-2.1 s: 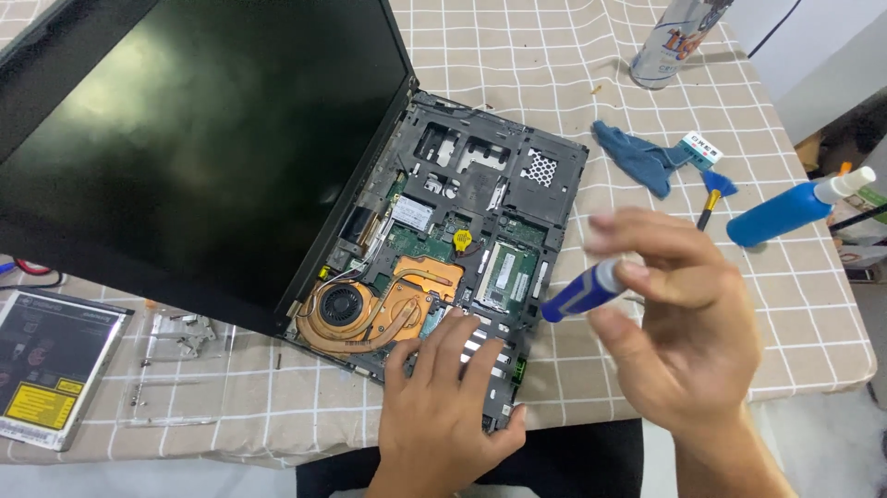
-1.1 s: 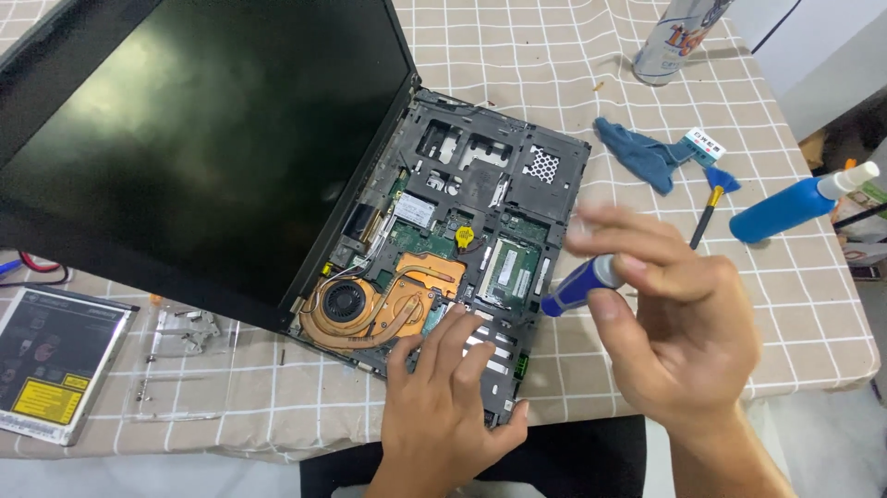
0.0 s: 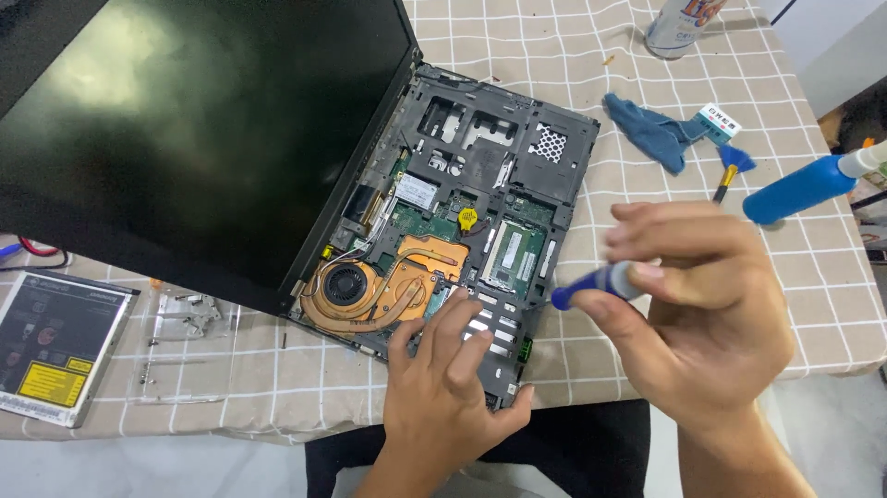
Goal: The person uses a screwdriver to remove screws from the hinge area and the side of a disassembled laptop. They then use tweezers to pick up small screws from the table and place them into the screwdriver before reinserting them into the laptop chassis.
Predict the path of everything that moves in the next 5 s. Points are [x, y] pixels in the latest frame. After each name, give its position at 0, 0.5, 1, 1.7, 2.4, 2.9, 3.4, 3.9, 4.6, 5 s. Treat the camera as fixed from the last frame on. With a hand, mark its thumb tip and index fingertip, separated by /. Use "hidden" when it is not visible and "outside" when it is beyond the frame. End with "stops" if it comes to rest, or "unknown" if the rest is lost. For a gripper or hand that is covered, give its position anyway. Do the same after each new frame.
blue-handled screwdriver: [588, 288] [574, 279] [590, 285] [583, 290] [574, 281] [730, 214] [689, 244] stops
metal tweezers: hidden hidden hidden hidden hidden [679, 296] [679, 296] [658, 270] [640, 273] [640, 275]
left hand: [522, 383]/[486, 346] [523, 381]/[490, 343] [524, 383]/[491, 343] [525, 389]/[496, 337] [525, 390]/[498, 335] [524, 390]/[516, 314] [522, 389]/[521, 320] [537, 392]/[478, 336] [503, 363]/[459, 324] [501, 377]/[439, 341]
right hand: [582, 296]/[644, 283] [598, 292]/[635, 276] [590, 298]/[648, 275] [566, 307]/[644, 282] [571, 296]/[632, 268] [789, 233]/[825, 230] [682, 304]/[681, 283] [669, 289]/[666, 271] [653, 283]/[649, 276] [656, 285]/[654, 281]

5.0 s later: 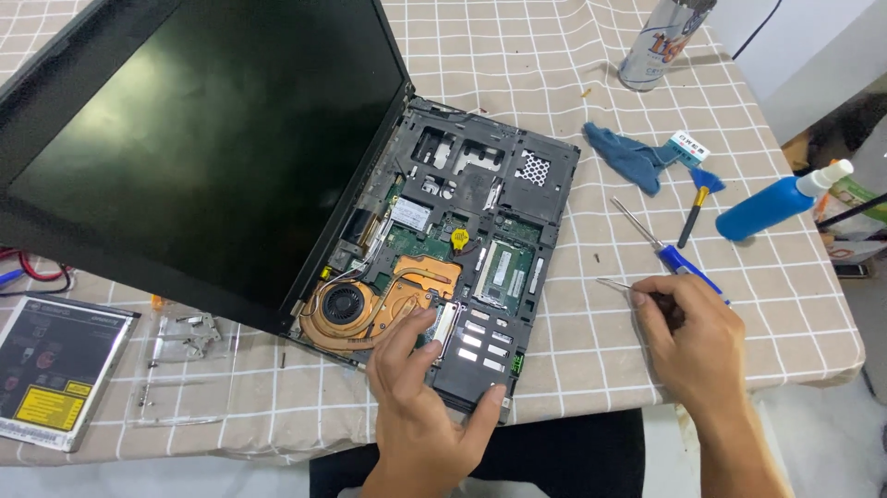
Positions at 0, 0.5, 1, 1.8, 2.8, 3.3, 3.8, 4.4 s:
metal tweezers: [625, 288] [625, 282] [634, 280] [628, 279] [636, 283] [635, 278] [650, 282] [670, 348]
small dark screw: [597, 257] [603, 275] [606, 265] [606, 265] [607, 265] [611, 267] [631, 276] [645, 349]
left hand: [498, 385]/[438, 350] [363, 390]/[266, 377] [311, 434]/[299, 400] [314, 434]/[305, 400] [367, 385]/[321, 371] [368, 378]/[320, 356] [363, 377]/[313, 358] [312, 448]/[289, 423]
right hand: [640, 297]/[638, 293] [639, 293]/[633, 282] [654, 291]/[650, 283] [645, 289]/[646, 281] [655, 290]/[653, 285] [655, 288]/[648, 282] [669, 293]/[663, 286] [700, 342]/[691, 347]

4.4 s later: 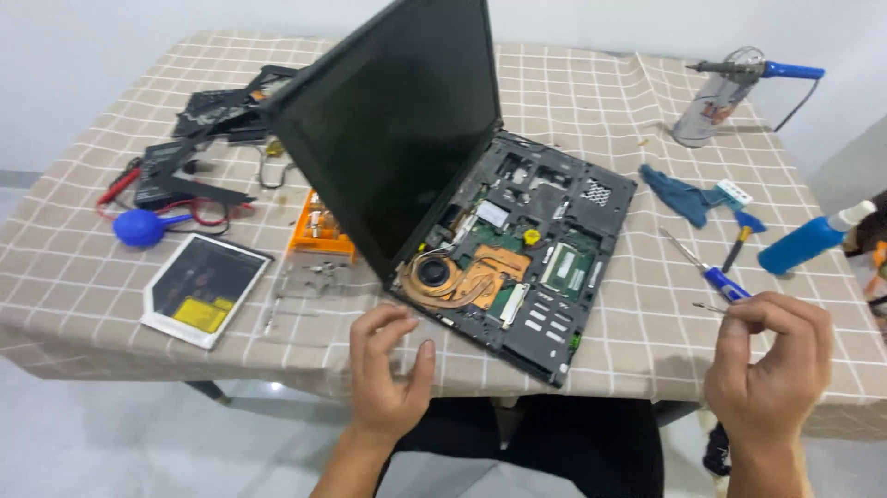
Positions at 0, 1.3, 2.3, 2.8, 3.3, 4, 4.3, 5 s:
metal tweezers: [719, 310] [419, 421] [636, 146] [614, 158] [673, 145] [781, 152] [775, 304] [728, 288]
disassembled black laptop: [488, 228] [488, 228] [491, 227] [487, 225] [491, 224] [488, 199] [501, 208] [500, 231]
left hand: [427, 345]/[415, 321] [259, 327]/[260, 315] [369, 245]/[370, 225] [371, 237]/[358, 228] [361, 234]/[359, 228] [334, 167]/[336, 159] [378, 107]/[386, 98] [405, 133]/[391, 137]
right hand: [745, 310]/[737, 311] [410, 419]/[406, 420] [630, 149]/[635, 170] [610, 155]/[618, 173] [650, 140]/[648, 159] [736, 150]/[703, 147] [742, 276]/[717, 258] [677, 318]/[656, 302]

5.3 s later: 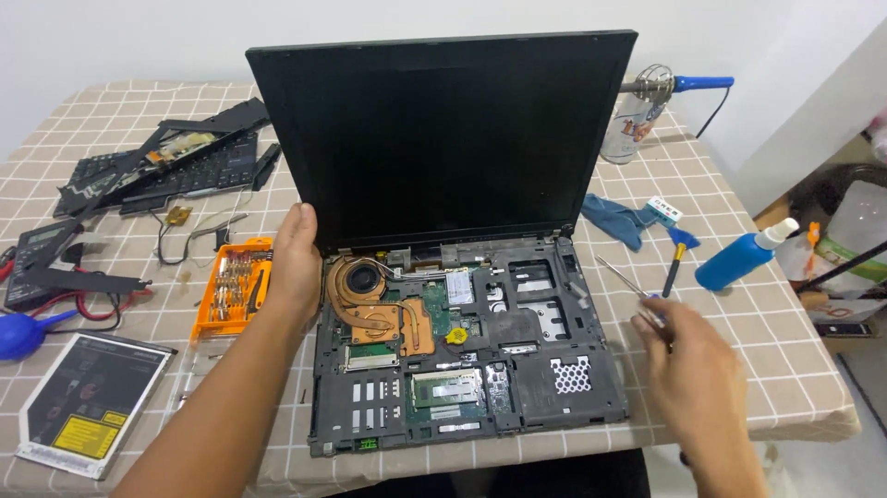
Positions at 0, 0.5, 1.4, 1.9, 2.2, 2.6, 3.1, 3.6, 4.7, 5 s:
blue-handled screwdriver: [640, 293] [667, 306] [650, 128] [596, 117] [594, 121] [597, 125] [595, 119] [597, 113] stops
metal tweezers: [651, 317] [633, 338] stops
left hand: [306, 207]/[300, 204] [306, 227]/[273, 201] [564, 286]/[549, 242] [570, 290]/[550, 239] stops
right hand: [639, 321]/[642, 306] [678, 333]/[691, 315] [664, 151]/[712, 111] [616, 176]/[650, 141] [617, 173]/[651, 140] [615, 171]/[649, 137] [606, 177]/[630, 143] [629, 164]/[648, 153] [639, 161]/[652, 156] [638, 161]/[651, 154]

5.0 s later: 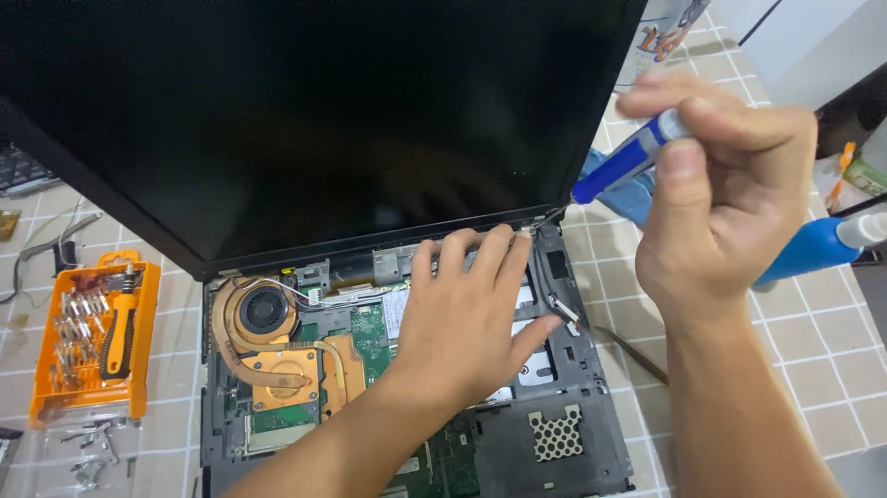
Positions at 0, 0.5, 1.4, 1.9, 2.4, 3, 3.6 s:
blue-handled screwdriver: [618, 165] [618, 187] [621, 167] [617, 174] [607, 179] [595, 163] [587, 177]
right hand: [674, 147]/[699, 129] [651, 157]/[718, 153] [682, 152]/[698, 128] [661, 153]/[706, 141] [631, 142]/[707, 137] [643, 134]/[676, 125] [614, 125]/[670, 127]

